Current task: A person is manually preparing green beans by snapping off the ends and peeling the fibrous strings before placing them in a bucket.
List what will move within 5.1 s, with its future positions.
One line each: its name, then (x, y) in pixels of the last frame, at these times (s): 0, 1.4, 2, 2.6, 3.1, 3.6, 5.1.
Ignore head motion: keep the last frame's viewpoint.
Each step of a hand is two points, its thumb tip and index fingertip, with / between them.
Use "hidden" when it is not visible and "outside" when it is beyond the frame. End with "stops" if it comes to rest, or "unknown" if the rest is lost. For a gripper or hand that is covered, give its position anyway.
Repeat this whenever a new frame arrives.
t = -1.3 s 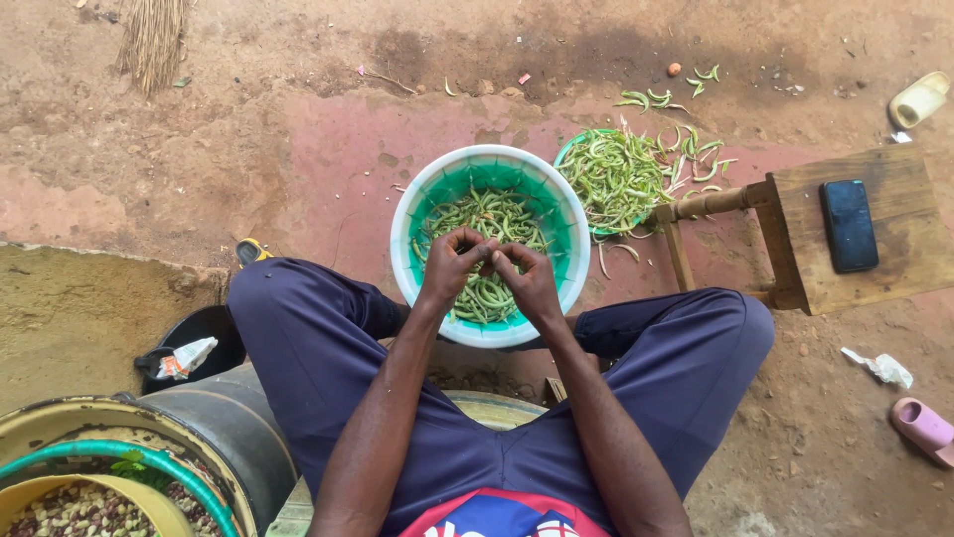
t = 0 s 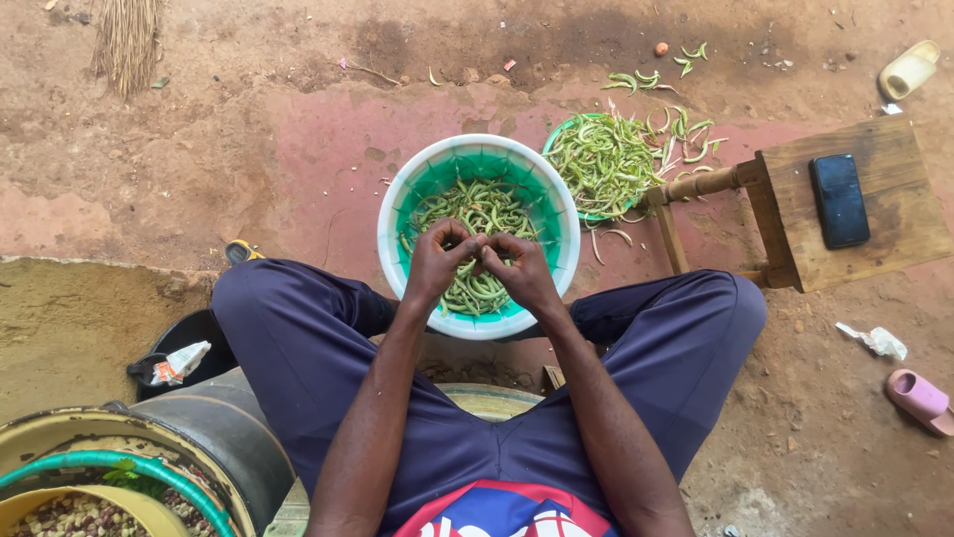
left hand: (482, 235)/(469, 246) (477, 226)/(467, 234) (484, 228)/(475, 245) (486, 239)/(478, 248) (478, 237)/(477, 242) (470, 223)/(465, 235) (485, 231)/(489, 232)
right hand: (475, 248)/(470, 254) (476, 250)/(472, 250) (483, 246)/(476, 255) (483, 248)/(472, 255) (482, 241)/(475, 251) (480, 250)/(477, 248) (489, 237)/(487, 231)

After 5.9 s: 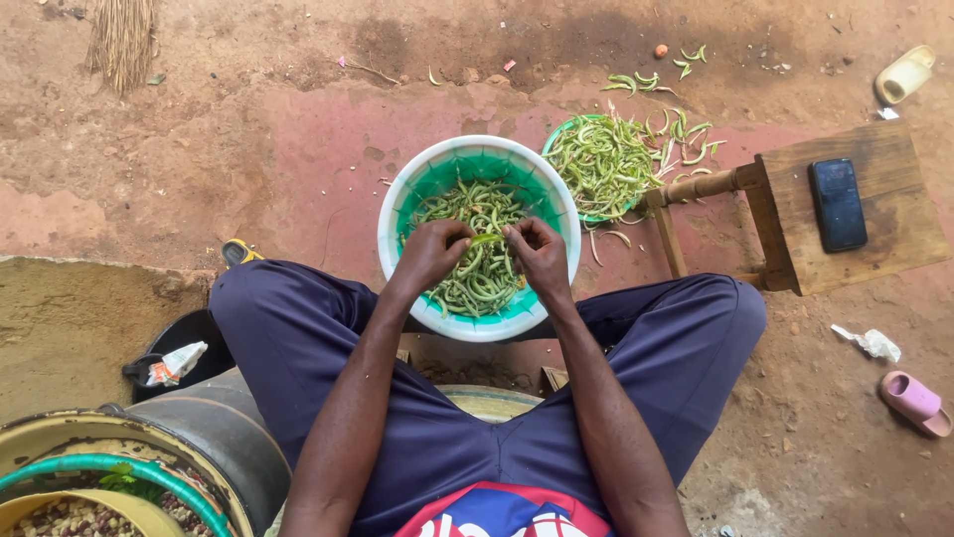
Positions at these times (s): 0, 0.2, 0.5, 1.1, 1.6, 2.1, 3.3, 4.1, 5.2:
green bean pod: (486, 239) (479, 244) (478, 264) hidden hidden hidden hidden hidden hidden
left hand: (470, 242)/(475, 240) (468, 243)/(474, 240) (480, 265)/(479, 266) (486, 281)/(478, 273) (455, 241)/(454, 244) (466, 217)/(463, 229) (484, 245)/(482, 241) (477, 231)/(472, 230) (481, 223)/(481, 228)
right hand: (505, 229)/(509, 238) (489, 240)/(490, 227) (479, 273)/(475, 266) (514, 254)/(523, 214) (485, 258)/(483, 242) (472, 249)/(462, 244) (489, 243)/(482, 248) (484, 238)/(479, 236) (498, 230)/(496, 223)

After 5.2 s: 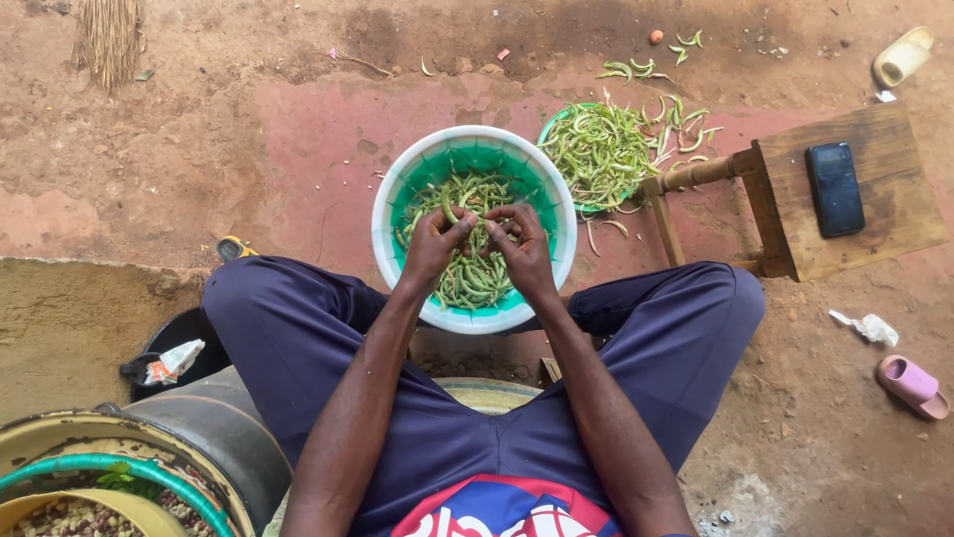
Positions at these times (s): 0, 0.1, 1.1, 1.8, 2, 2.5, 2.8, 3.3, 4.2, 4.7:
left hand: (474, 215)/(474, 220) (476, 217)/(474, 218) (479, 224)/(478, 226) (470, 216)/(465, 223) (481, 216)/(472, 223) (469, 214)/(475, 208) (460, 228)/(458, 199) (473, 232)/(485, 230) (484, 225)/(476, 227) (475, 218)/(468, 229)
right hand: (491, 222)/(489, 215) (491, 223)/(486, 216) (481, 238)/(483, 228) (477, 232)/(473, 235) (486, 235)/(481, 236) (483, 230)/(479, 234) (489, 231)/(490, 207) (494, 226)/(491, 217) (477, 247)/(478, 203) (473, 244)/(474, 241)

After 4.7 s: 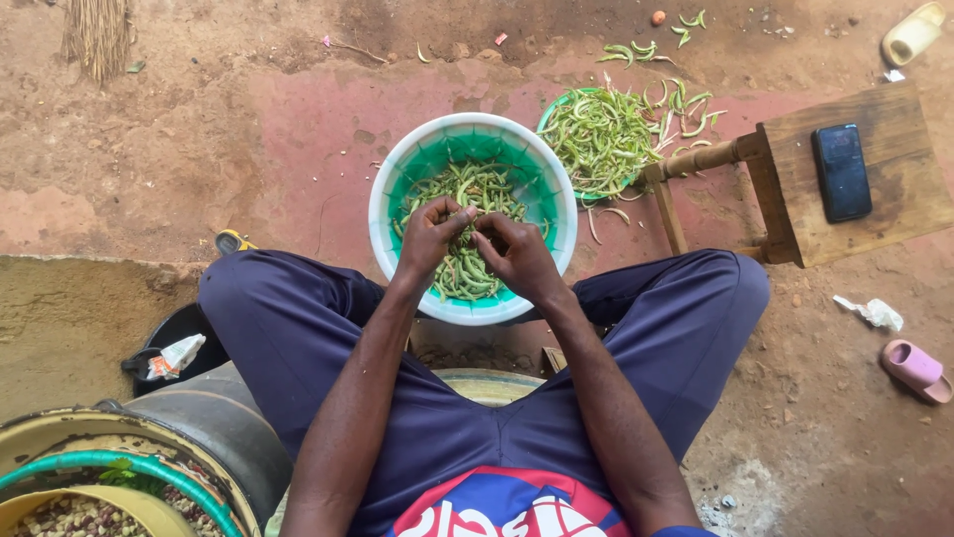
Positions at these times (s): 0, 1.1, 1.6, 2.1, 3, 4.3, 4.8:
left hand: (473, 208)/(466, 220) (474, 218)/(484, 212) (471, 203)/(477, 209) (480, 219)/(491, 215) (476, 230)/(481, 219) (472, 215)/(474, 224) (458, 198)/(466, 221)
right hand: (471, 235)/(471, 232) (507, 212)/(494, 206) (477, 222)/(478, 218) (476, 234)/(473, 235) (487, 228)/(481, 233) (481, 231)/(477, 216) (465, 242)/(458, 226)

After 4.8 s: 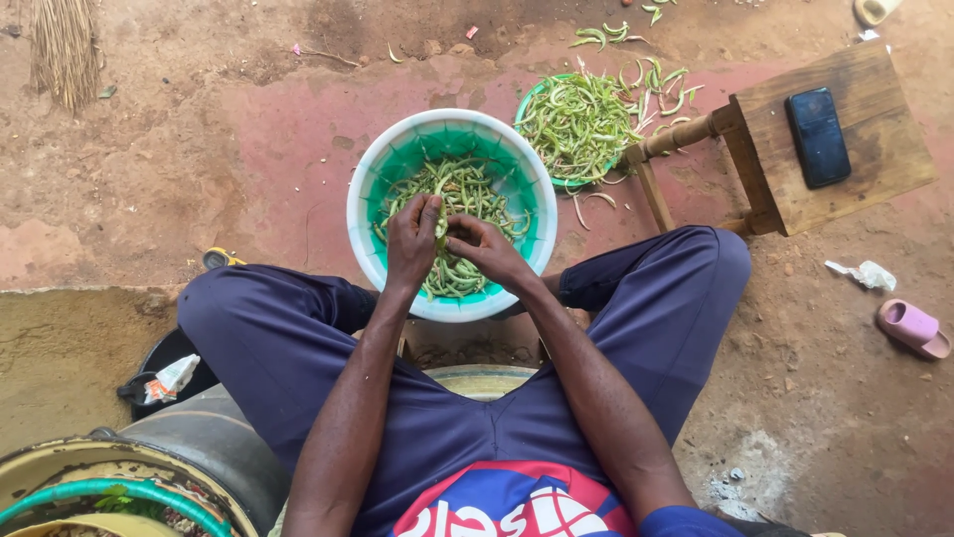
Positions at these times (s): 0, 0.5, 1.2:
left hand: (430, 196)/(442, 218) (442, 210)/(451, 195) (451, 215)/(454, 208)
right hand: (442, 239)/(434, 224) (459, 212)/(449, 221) (460, 221)/(460, 219)

